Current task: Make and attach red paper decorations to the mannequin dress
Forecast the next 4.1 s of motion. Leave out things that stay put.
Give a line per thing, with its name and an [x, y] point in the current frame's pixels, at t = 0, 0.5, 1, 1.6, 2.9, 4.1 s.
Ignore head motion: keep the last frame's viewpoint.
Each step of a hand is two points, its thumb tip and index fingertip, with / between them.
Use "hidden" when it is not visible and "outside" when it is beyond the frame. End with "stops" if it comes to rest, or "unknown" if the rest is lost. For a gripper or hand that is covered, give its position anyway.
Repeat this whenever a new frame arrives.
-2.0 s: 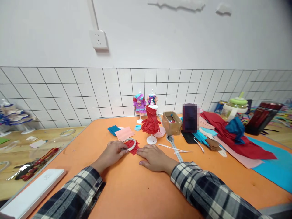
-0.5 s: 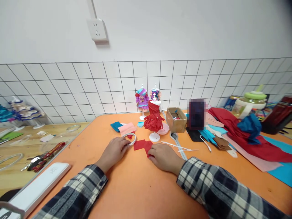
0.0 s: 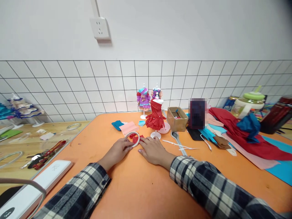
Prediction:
short white tape strip: [185, 149] [185, 149] [184, 148] [149, 165] hidden [148, 154]
left hand: [133, 145]/[136, 144] [134, 147]/[140, 145] [138, 150]/[142, 151] [151, 156]/[154, 162] [148, 158]/[150, 154] [146, 151]/[152, 147]
right hand: [139, 151]/[139, 142] [186, 143]/[188, 144] [192, 146]/[189, 147] [161, 158]/[155, 161] [157, 158]/[156, 159] [157, 153]/[155, 141]

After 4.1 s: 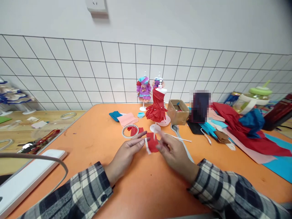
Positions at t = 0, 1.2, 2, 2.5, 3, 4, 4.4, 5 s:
long red paper piece: [152, 143] [154, 146] [154, 152] [154, 145] [153, 143] stops
small metal scissors: [160, 141] [160, 141] [157, 140] [155, 138] [152, 137] stops
left hand: [145, 143]/[151, 139] [149, 160]/[156, 139] [154, 166]/[160, 159] [155, 159]/[159, 150] [150, 148]/[152, 149] [149, 146]/[151, 151] [148, 146]/[149, 151] [143, 140]/[147, 146]
right hand: [157, 146]/[154, 133] [182, 138]/[180, 123] [163, 145]/[158, 130] [160, 139]/[156, 125] [158, 142]/[153, 135] [158, 151]/[147, 145] [156, 153]/[146, 145] [152, 154]/[144, 138]

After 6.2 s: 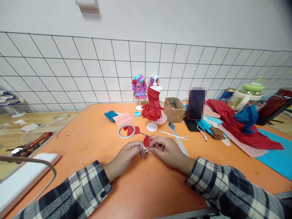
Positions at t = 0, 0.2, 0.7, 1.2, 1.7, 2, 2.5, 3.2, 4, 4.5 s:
short white tape strip: [146, 150] [146, 147] [149, 149] [148, 153] [149, 147] [149, 147] [146, 145] [142, 142] [168, 106] hidden
left hand: [143, 149]/[142, 155] [139, 141]/[136, 148] [153, 151]/[152, 157] [152, 154]/[151, 158] [140, 139]/[131, 147] [135, 133]/[138, 128] [147, 148]/[146, 148] [131, 128]/[134, 128] [135, 133]/[138, 135] [138, 137]/[141, 140]
right hand: [150, 150]/[150, 151] [154, 147]/[153, 148] [153, 147]/[151, 149] [153, 152]/[152, 154] [156, 148]/[154, 150] [156, 147]/[154, 149] [155, 148]/[153, 150] [145, 143]/[142, 141] [174, 106]/[173, 105] [184, 106]/[182, 103]

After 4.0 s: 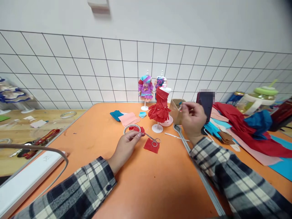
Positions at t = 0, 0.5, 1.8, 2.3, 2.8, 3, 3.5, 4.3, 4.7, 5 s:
long red paper piece: [151, 145] [151, 145] [154, 146] [153, 146] [154, 146] [153, 147] [149, 148] [155, 150] [154, 148] [155, 147]
small metal scissors: [153, 139] [153, 139] [153, 139] [153, 139] [153, 140] [157, 137] [165, 139] stops
left hand: [142, 134]/[145, 136] [145, 139]/[147, 141] [150, 149]/[153, 150] [150, 149]/[153, 151] [151, 155]/[155, 154] [149, 154]/[152, 155] [138, 137]/[140, 134] [154, 162]/[155, 162] [156, 161]/[155, 159] [156, 159]/[157, 161]
right hand: [183, 108]/[181, 107] [192, 108]/[189, 105] [181, 136]/[179, 138] [182, 140]/[179, 139] [162, 144]/[157, 139] [158, 145]/[160, 144] [156, 159]/[153, 159] [159, 152]/[152, 148] [158, 157]/[158, 159] [159, 159]/[159, 159]

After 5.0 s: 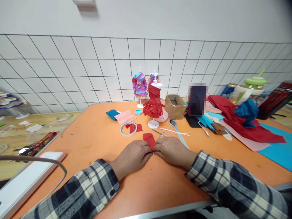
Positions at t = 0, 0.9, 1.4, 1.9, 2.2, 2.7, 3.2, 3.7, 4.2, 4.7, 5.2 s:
long red paper piece: [150, 142] [149, 141] [150, 141] [151, 142] [151, 143] [152, 145] [151, 146] [153, 148] [153, 147] [153, 148] [151, 149]
left hand: [152, 153]/[153, 155] [151, 151]/[154, 153] [152, 150]/[153, 153] [151, 149]/[152, 152] [151, 149]/[152, 152] [150, 149]/[151, 152] [150, 149]/[152, 151] [149, 150]/[151, 151] [150, 149]/[152, 151] [150, 149]/[152, 147] [149, 148]/[151, 151]
right hand: [154, 152]/[156, 153] [154, 150]/[154, 151] [154, 150]/[154, 150] [154, 149]/[154, 150] [154, 148]/[154, 150] [154, 148]/[155, 149] [154, 148]/[156, 149] [155, 148]/[154, 149] [155, 148]/[155, 148] [158, 146]/[158, 148] [153, 149]/[154, 150]

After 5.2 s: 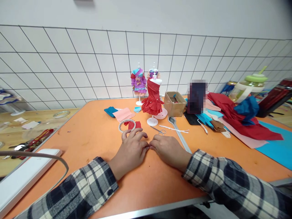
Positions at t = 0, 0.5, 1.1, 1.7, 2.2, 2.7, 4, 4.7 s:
long red paper piece: [149, 147] [149, 146] [149, 146] [148, 143] [146, 139] [147, 140] [145, 139] [145, 136]
left hand: [148, 145]/[149, 149] [146, 145]/[148, 147] [147, 145]/[150, 148] [145, 142]/[148, 145] [143, 140]/[146, 142] [145, 142]/[147, 145] [142, 140]/[145, 144] [142, 136]/[144, 139]
right hand: [151, 146]/[152, 147] [152, 146]/[150, 146] [152, 145]/[151, 145] [176, 129]/[176, 130] [161, 134]/[160, 135] [146, 144]/[148, 144] [143, 141]/[147, 142] [146, 140]/[147, 141]

